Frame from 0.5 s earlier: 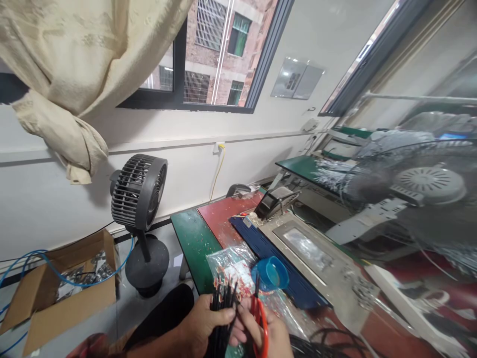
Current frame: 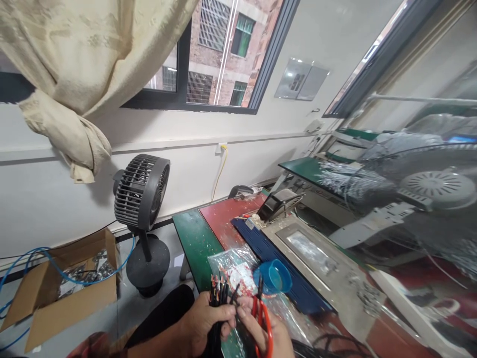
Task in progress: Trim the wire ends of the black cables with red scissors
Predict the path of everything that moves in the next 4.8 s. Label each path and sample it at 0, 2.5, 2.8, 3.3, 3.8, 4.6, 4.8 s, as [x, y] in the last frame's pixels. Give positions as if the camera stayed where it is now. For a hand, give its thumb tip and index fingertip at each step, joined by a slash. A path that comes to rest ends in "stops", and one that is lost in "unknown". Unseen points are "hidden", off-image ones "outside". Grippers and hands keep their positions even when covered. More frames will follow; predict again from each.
bundle of black cables: [218, 311] [211, 297] [213, 297] [219, 306] stops
left hand: [238, 308]/[234, 323] [231, 291]/[225, 298] [232, 291]/[229, 296] [240, 309]/[236, 314] [238, 303]/[235, 315] [239, 304]/[236, 319] [240, 306]/[236, 322]

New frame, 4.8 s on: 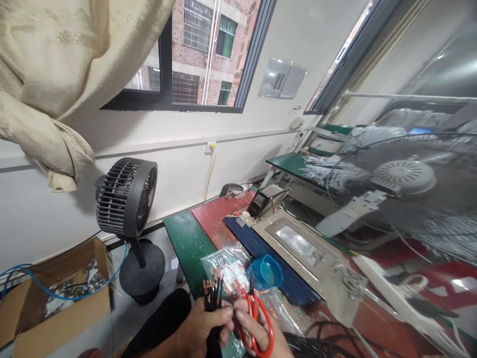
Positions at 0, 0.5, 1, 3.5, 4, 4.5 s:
bundle of black cables: [213, 310] [210, 307] [211, 308] [202, 302] [201, 303] [204, 307]
left hand: [232, 308]/[230, 325] [229, 304]/[229, 308] [230, 307]/[232, 311] [221, 304]/[217, 310] [219, 305]/[217, 307] [224, 312]/[226, 309]

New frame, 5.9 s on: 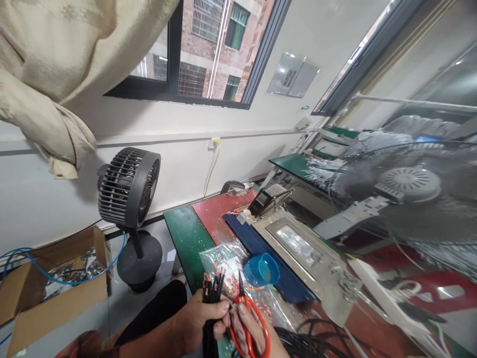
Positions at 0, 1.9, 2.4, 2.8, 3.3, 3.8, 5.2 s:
red-handled scissors: [247, 317] hidden hidden [276, 322] [259, 312] [288, 314] [279, 348]
bundle of black cables: [210, 305] hidden hidden [235, 303] [224, 303] [226, 300] [233, 323]

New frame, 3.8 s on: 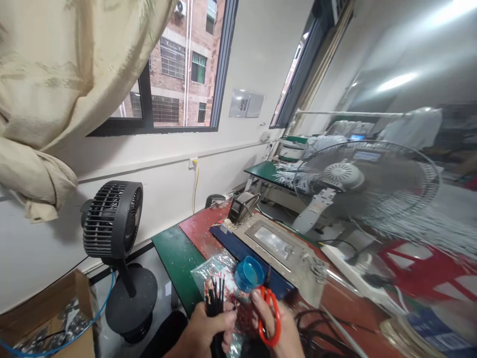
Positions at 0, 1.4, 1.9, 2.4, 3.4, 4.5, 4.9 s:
red-handled scissors: [268, 308] [268, 347] [262, 357] [262, 354] [260, 356] [260, 349] hidden
bundle of black cables: [215, 310] [223, 331] [220, 335] [216, 330] [215, 328] [214, 332] [212, 324]
left hand: [236, 309]/[231, 313] [246, 342]/[248, 348] [242, 346]/[242, 348] [239, 340]/[240, 351] [235, 332]/[234, 350] [233, 335]/[235, 344] [225, 323]/[225, 321]
right hand: [251, 292]/[252, 310] [258, 336]/outside [256, 339]/outside [248, 338]/outside [247, 331]/outside [245, 326]/[242, 350] unknown

